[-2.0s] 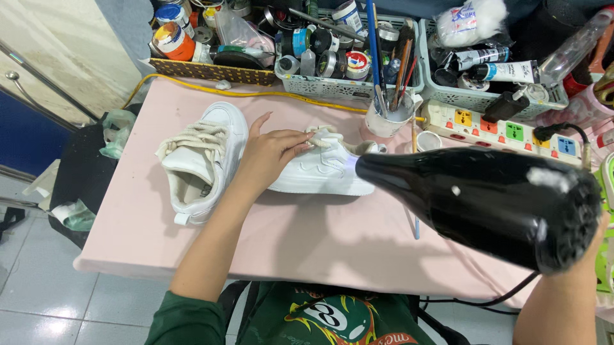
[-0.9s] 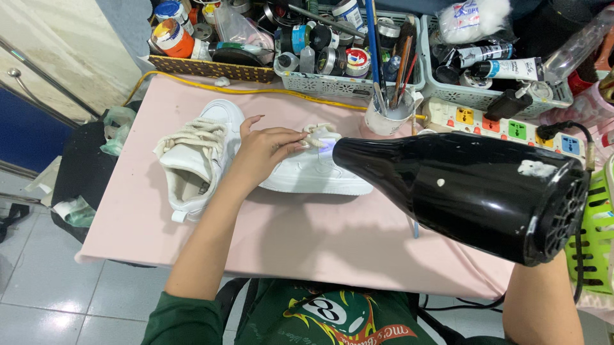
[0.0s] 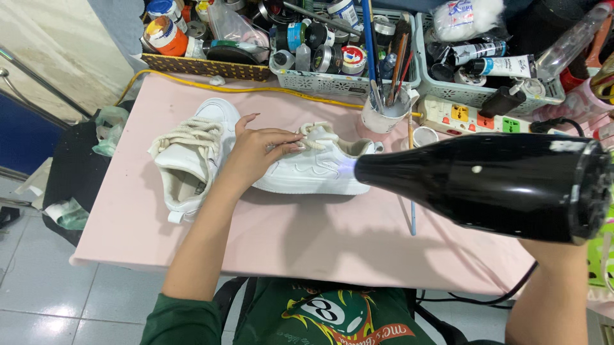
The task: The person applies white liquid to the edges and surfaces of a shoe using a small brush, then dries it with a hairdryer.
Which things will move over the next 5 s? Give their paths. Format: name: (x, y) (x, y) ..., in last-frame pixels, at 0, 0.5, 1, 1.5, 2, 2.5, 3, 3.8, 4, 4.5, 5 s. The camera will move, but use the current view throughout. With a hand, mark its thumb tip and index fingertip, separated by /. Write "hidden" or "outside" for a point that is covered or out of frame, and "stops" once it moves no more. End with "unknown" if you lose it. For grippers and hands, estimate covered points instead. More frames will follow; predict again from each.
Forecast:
black hair dryer: (494, 186) (493, 183) (473, 163) (464, 192) (476, 202) (466, 179) (498, 188) (564, 155) (552, 155) (512, 160) (527, 161)
white sneaker: (312, 167) (311, 166) (310, 172) (298, 176) (303, 177) (301, 170) (308, 169) (316, 185) (316, 185) (314, 182) (322, 162)
left hand: (295, 148)/(300, 140) (296, 149)/(300, 140) (292, 161)/(298, 151) (273, 201)/(270, 164) (291, 193)/(295, 178) (298, 158)/(298, 147) (298, 153)/(301, 145) (303, 179)/(302, 168) (332, 178)/(302, 178) (319, 174)/(307, 171) (304, 140)/(293, 137)
right hand: (495, 189)/(527, 156) (498, 189)/(532, 157) (485, 174)/(522, 143) (487, 183)/(511, 159) (511, 183)/(528, 165) (512, 173)/(522, 157) (517, 188)/(543, 169) (539, 193)/(569, 193) (530, 194)/(567, 194) (501, 184)/(526, 186) (458, 188)/(458, 178)

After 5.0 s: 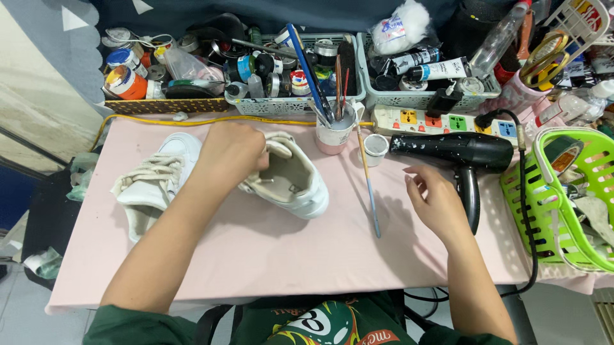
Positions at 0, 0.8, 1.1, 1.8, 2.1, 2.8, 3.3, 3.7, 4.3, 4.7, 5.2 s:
white paint jar with blue label: hidden hidden hidden (380, 146) (365, 160) (374, 168) (365, 175) (358, 189) (371, 164) (359, 206) (362, 182)
black jar lid: (384, 83) (384, 83) (387, 71) (405, 146) (384, 159) (393, 165) (383, 170) (372, 185) (388, 153) (372, 197) (379, 171)
left hand: (258, 157)/(247, 156) (395, 194)/(376, 169) (386, 141)/(378, 123) (381, 147)/(372, 129) (357, 152)/(370, 147) (373, 170)/(367, 148) (350, 167)/(359, 161) (355, 167)/(365, 196) (371, 166)/(363, 146) (358, 174)/(375, 202) (345, 165)/(367, 178)
right hand: (406, 181)/(407, 172) (381, 85)/(403, 76) (376, 81)/(404, 73) (400, 138)/(404, 134) (375, 155)/(383, 149) (397, 156)/(387, 149) (378, 157)/(377, 159) (368, 190)/(371, 169) (388, 142)/(387, 145) (369, 222)/(361, 187) (368, 177)/(391, 160)

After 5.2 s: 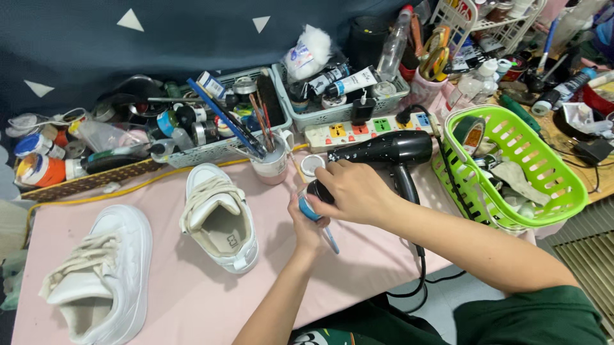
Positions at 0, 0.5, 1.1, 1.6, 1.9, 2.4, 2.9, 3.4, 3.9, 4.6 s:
white paint jar with blue label: (310, 205) (317, 194) (302, 204) (281, 198) (277, 200) (285, 199) (278, 193) (284, 193) stops
black jar lid: (320, 193) (329, 180) (310, 197) (350, 180) (347, 184) stops
paintbrush with light blue and tan handle: (329, 238) (329, 238) (329, 238) (329, 238) (329, 238) (310, 195) (349, 131) (246, 95) (252, 99) (252, 99)
thin metal stirring spatula: hidden hidden hidden hidden hidden (248, 149) (248, 149) (248, 149) (286, 109) (292, 114)
left hand: (293, 192)/(317, 198) (296, 189)/(314, 181) (288, 187)/(314, 206) (267, 189)/(291, 200) (262, 194)/(286, 203) (266, 195)/(293, 204) (259, 193)/(287, 197) (262, 193)/(291, 194) stops
right hand: (309, 202)/(328, 180) (323, 182)/(333, 164) (312, 211)/(309, 175) (355, 199)/(360, 166) (353, 202)/(366, 167) (328, 212)/(324, 189) (390, 124)/(380, 134) (261, 108)/(271, 81) (284, 95)/(290, 92) (299, 104)/(298, 98)

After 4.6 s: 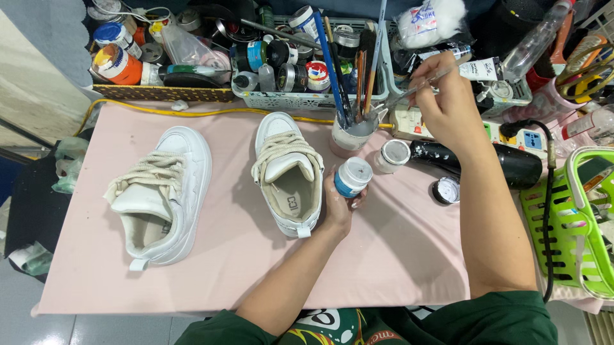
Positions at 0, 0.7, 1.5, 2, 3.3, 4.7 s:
white paint jar with blue label: (352, 178) (354, 185) (354, 195) (353, 185) (351, 193) (357, 185)
thin metal stirring spatula: (408, 92) (436, 124) (445, 198) (472, 159) (449, 186) (416, 132)
right hand: (422, 82)/(423, 74) (441, 117)/(442, 120) (461, 190)/(465, 192) (513, 154)/(507, 158) (465, 175)/(465, 179) (410, 123)/(419, 121)

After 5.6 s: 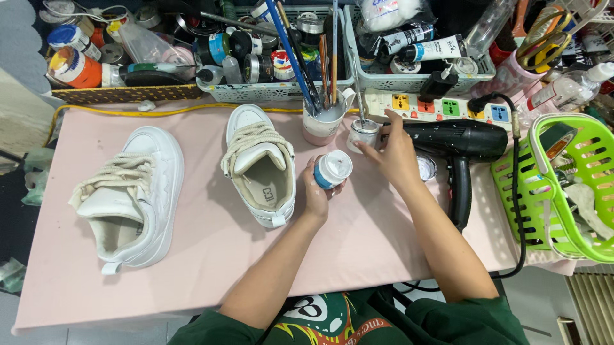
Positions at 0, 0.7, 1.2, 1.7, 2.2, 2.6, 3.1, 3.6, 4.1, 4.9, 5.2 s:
white paint jar with blue label: (332, 170) (333, 170) (332, 168) (344, 175) (340, 183) (337, 202) (295, 201) (274, 192) (290, 246) (289, 186) (279, 161)
black jar lid: (426, 169) (426, 169) (423, 168) (370, 181) (362, 191) (358, 212) (309, 220) (295, 203) (300, 257) (301, 187) (298, 156)
left hand: (311, 160)/(336, 163) (310, 159)/(337, 164) (309, 161)/(333, 160) (321, 165)/(339, 163) (332, 174)/(335, 168) (323, 170)/(345, 208) (273, 184)/(294, 181) (257, 194)/(271, 161) (291, 199)/(306, 253) (272, 161)/(300, 184) (293, 174)/(265, 135)
right hand: (358, 147)/(389, 113) (360, 155)/(385, 109) (406, 175)/(443, 147) (362, 196)/(371, 139) (363, 206)/(361, 162) (362, 223)/(349, 176) (307, 207)/(305, 180) (295, 182)/(298, 155) (307, 260)/(288, 243) (300, 202)/(296, 143) (300, 138)/(296, 131)

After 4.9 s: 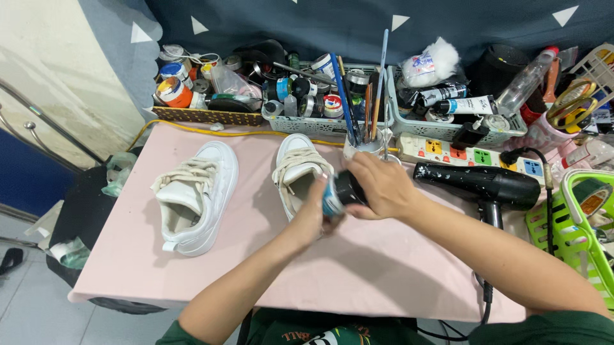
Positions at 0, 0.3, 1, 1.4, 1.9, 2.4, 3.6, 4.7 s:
white paint jar with blue label: (333, 198) (329, 175) (355, 186) (410, 128) hidden hidden hidden hidden
black jar lid: (350, 189) (346, 171) (374, 180) (433, 129) (426, 120) (419, 112) stops
thin metal stirring spatula: (386, 145) (386, 145) (386, 145) (386, 145) (386, 145) (396, 149) (450, 160) (449, 165)
small white mixing cup: (390, 161) (390, 161) (390, 161) (390, 161) (390, 161) (390, 161) (403, 174) (398, 170)
left hand: (321, 179)/(339, 204) (340, 185)/(322, 153) (358, 184)/(356, 170) (365, 201)/(350, 170) (330, 209)/(325, 197) (375, 214)/(369, 200) (400, 189)/(390, 167) (394, 186)/(386, 163)
right hand: (343, 208)/(347, 161) (348, 160)/(344, 157) (378, 177)/(375, 168) (427, 131)/(438, 118) (411, 112)/(420, 108) (391, 156)/(394, 147) (424, 180)/(430, 177) (416, 179)/(423, 175)

